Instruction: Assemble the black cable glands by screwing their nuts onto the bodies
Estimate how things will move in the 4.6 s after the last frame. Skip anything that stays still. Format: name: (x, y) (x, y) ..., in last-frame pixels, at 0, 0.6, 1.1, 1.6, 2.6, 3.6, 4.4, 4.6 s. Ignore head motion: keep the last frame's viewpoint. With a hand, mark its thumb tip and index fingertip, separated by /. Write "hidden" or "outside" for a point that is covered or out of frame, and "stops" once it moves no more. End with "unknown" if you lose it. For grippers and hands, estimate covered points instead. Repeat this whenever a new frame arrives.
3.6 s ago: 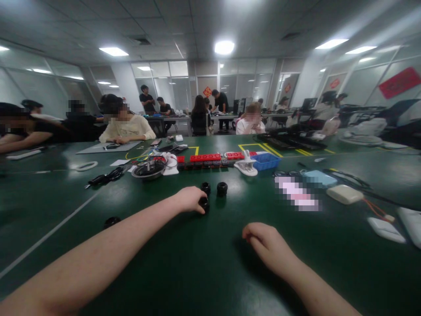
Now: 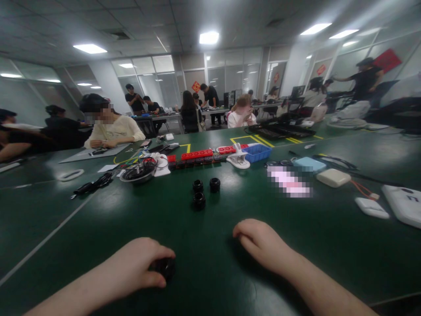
black cable gland: (164, 269) (223, 215) (224, 205) (223, 201) (222, 200) (218, 202) (217, 198) (218, 197)
left hand: (162, 281)/(175, 259) (224, 226)/(225, 214) (224, 213)/(225, 203) (223, 209)/(223, 199) (223, 208)/(220, 198) (205, 216)/(190, 186) (207, 208)/(191, 178) (208, 209)/(190, 177)
right hand: (244, 235)/(236, 241) (246, 235)/(237, 239) (246, 237)/(237, 241) (246, 237)/(238, 241) (248, 223)/(240, 227) (227, 214)/(226, 195) (218, 198)/(216, 190) (216, 201)/(221, 179)

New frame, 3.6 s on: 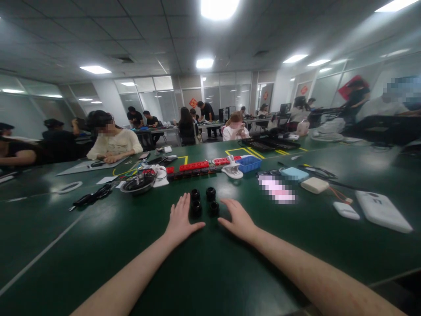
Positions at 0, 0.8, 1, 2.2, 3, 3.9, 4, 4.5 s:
black cable gland: (214, 209) (214, 206) (214, 205) (213, 200) stops
black cable gland: (195, 196) (195, 196) (195, 196) (197, 193) (197, 192) (198, 192) (197, 192) (178, 202)
left hand: (202, 222)/(189, 194) (204, 216)/(189, 188) (205, 216)/(188, 187) (198, 211)/(191, 188) (185, 195)/(188, 189) (198, 194)/(199, 187) (198, 194)/(198, 187) (179, 204)/(178, 195)
right hand: (222, 219)/(220, 202) (214, 206)/(212, 199) (213, 209)/(216, 188) (206, 209)/(211, 191) (208, 209)/(212, 193) stops

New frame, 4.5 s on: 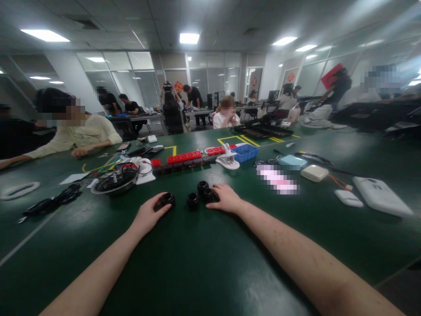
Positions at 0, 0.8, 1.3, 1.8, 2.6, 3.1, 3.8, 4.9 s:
black cable gland: (168, 201) (142, 270) (170, 294) (215, 287) (218, 237) (214, 228) (214, 230) (212, 232)
left hand: (169, 204)/(167, 193) (136, 278)/(138, 253) (166, 312)/(174, 274) (223, 315)/(227, 274) (218, 252)/(221, 228) (217, 242)/(217, 225) (215, 245)/(218, 226) (213, 244)/(216, 228)
right hand: (207, 207)/(209, 189) (207, 207)/(210, 184) (210, 220)/(214, 191) (211, 225)/(214, 199) (222, 214)/(216, 210) (214, 236)/(207, 220) (216, 235)/(206, 219) (217, 234)/(205, 224)

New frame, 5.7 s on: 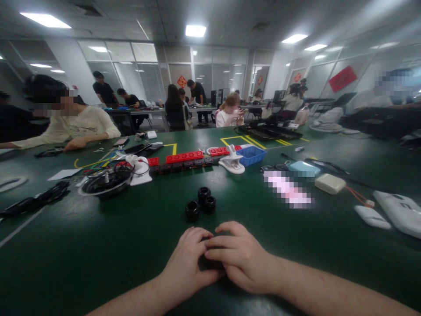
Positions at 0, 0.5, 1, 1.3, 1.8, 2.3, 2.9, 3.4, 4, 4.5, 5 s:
black cable gland: (210, 260) (210, 259) (212, 258) (212, 257) (215, 256) (217, 253) (217, 253) (217, 255) (213, 254) (210, 258) (209, 261)
right hand: (226, 262)/(206, 258) (230, 268)/(211, 266) (234, 270)/(214, 269) (234, 273)/(216, 271) (236, 267)/(229, 275) (237, 249)/(233, 258) (232, 242)/(225, 245) (213, 281)/(213, 241) (217, 266)/(209, 242) (215, 263)/(214, 254) (217, 263)/(212, 257)

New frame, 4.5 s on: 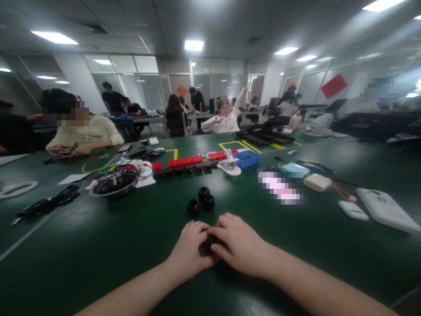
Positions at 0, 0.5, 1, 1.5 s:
right hand: (213, 246)/(213, 240) (215, 246)/(211, 242) (217, 252)/(205, 250) (216, 252)/(216, 260)

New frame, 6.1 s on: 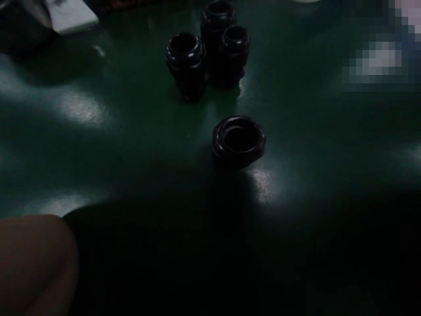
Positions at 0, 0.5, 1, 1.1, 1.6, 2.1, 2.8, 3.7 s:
black cable gland: (238, 147) (238, 147) (238, 147) (220, 161) (208, 168) (214, 165) stops

